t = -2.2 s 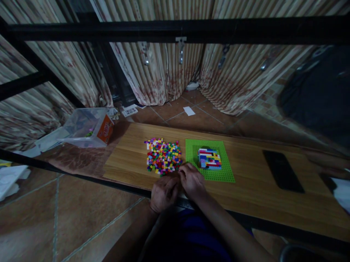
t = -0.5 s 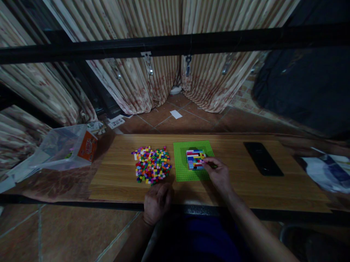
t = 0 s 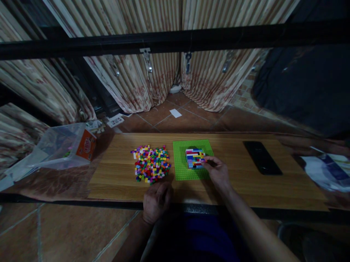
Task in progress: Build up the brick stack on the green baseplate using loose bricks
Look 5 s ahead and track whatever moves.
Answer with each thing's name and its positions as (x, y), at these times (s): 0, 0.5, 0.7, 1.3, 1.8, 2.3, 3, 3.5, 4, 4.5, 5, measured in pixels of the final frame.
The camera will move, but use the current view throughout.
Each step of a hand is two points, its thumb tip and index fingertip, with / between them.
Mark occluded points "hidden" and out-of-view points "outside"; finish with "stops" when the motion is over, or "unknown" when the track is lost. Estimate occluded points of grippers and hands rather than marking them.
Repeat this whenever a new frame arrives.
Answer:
small dark brick: hidden hidden hidden hidden hidden hidden hidden (175, 174) (201, 161) stops
right hand: (201, 161)/(203, 159) (201, 161)/(203, 159) (203, 160)/(204, 159) (203, 159)/(204, 159) (204, 161)/(204, 160) (194, 167)/(192, 165) (163, 172)/(161, 175) (178, 175)/(174, 175) (203, 164)/(201, 162) stops

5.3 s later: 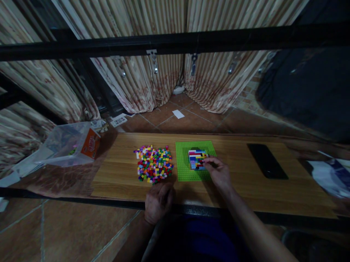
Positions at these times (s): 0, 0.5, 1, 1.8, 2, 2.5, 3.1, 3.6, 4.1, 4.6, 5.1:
left hand: (171, 191)/(173, 188) (171, 191)/(173, 188) (171, 192)/(173, 188) (171, 201)/(174, 197) (159, 204)/(161, 197) (127, 173)/(129, 165) (140, 149)/(142, 144) (151, 150)/(154, 147) (133, 149)/(138, 145) (139, 149)/(142, 144) (148, 149)/(151, 145)
right hand: (204, 162)/(203, 161) (204, 162)/(203, 162) (203, 159)/(204, 157) (203, 161)/(205, 159) (208, 162)/(209, 158) (167, 179)/(163, 176) (155, 177)/(153, 170) (163, 172)/(161, 170) (161, 159)/(159, 157) (150, 154)/(147, 154) (161, 158)/(159, 162)

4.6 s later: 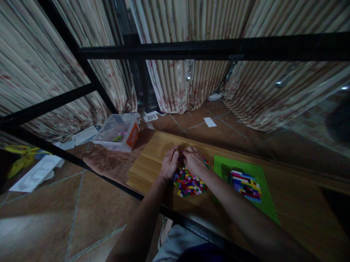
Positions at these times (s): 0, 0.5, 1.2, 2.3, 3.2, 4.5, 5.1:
small purple brick: hidden hidden hidden (255, 191) (247, 186) (243, 184) hidden
left hand: (177, 152)/(179, 147) (186, 154)/(187, 150) (185, 155)/(186, 153) stops
right hand: (185, 159)/(181, 158) (200, 169)/(196, 171) (288, 221)/(279, 214) (255, 193)/(249, 188) (247, 189)/(247, 179) (246, 182)/(254, 175) (281, 203)/(279, 194)

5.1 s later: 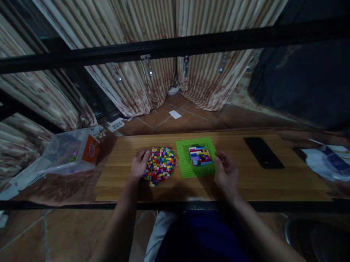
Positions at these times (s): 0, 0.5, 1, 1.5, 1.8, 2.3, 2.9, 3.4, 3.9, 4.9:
right hand: (217, 159)/(217, 154) (181, 180)/(177, 179) (176, 175)/(173, 173) (170, 169)/(168, 167) (176, 158)/(172, 157) (163, 154)/(160, 154) (156, 152)/(154, 151) (161, 160)/(156, 158) (167, 159)/(168, 156) (167, 161)/(168, 159)

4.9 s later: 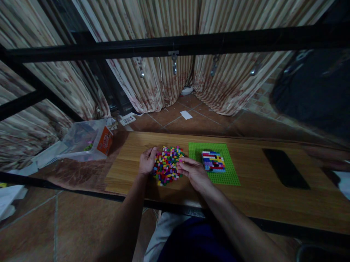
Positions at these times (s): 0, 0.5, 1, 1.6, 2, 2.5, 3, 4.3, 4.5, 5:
small yellow brick: hidden hidden hidden (221, 164) (215, 163) (214, 163) (218, 162) (214, 162) stops
right hand: (179, 162)/(180, 160) (177, 160)/(175, 158) (188, 161)/(187, 160) (221, 165)/(216, 159) (217, 166)/(212, 160) (214, 166)/(210, 159) (220, 164)/(219, 157) (215, 163)/(217, 153) stops

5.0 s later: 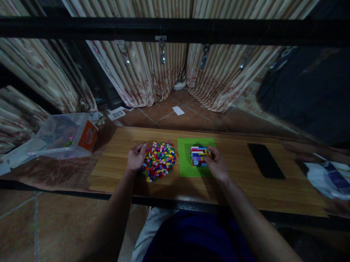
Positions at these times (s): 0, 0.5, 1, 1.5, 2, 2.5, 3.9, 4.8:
right hand: (204, 156)/(206, 147) (203, 155)/(205, 147) (203, 156)/(206, 148) (195, 161)/(194, 153) (164, 169)/(161, 166) (176, 172)/(172, 171) (202, 163)/(199, 159) (204, 165)/(198, 162)

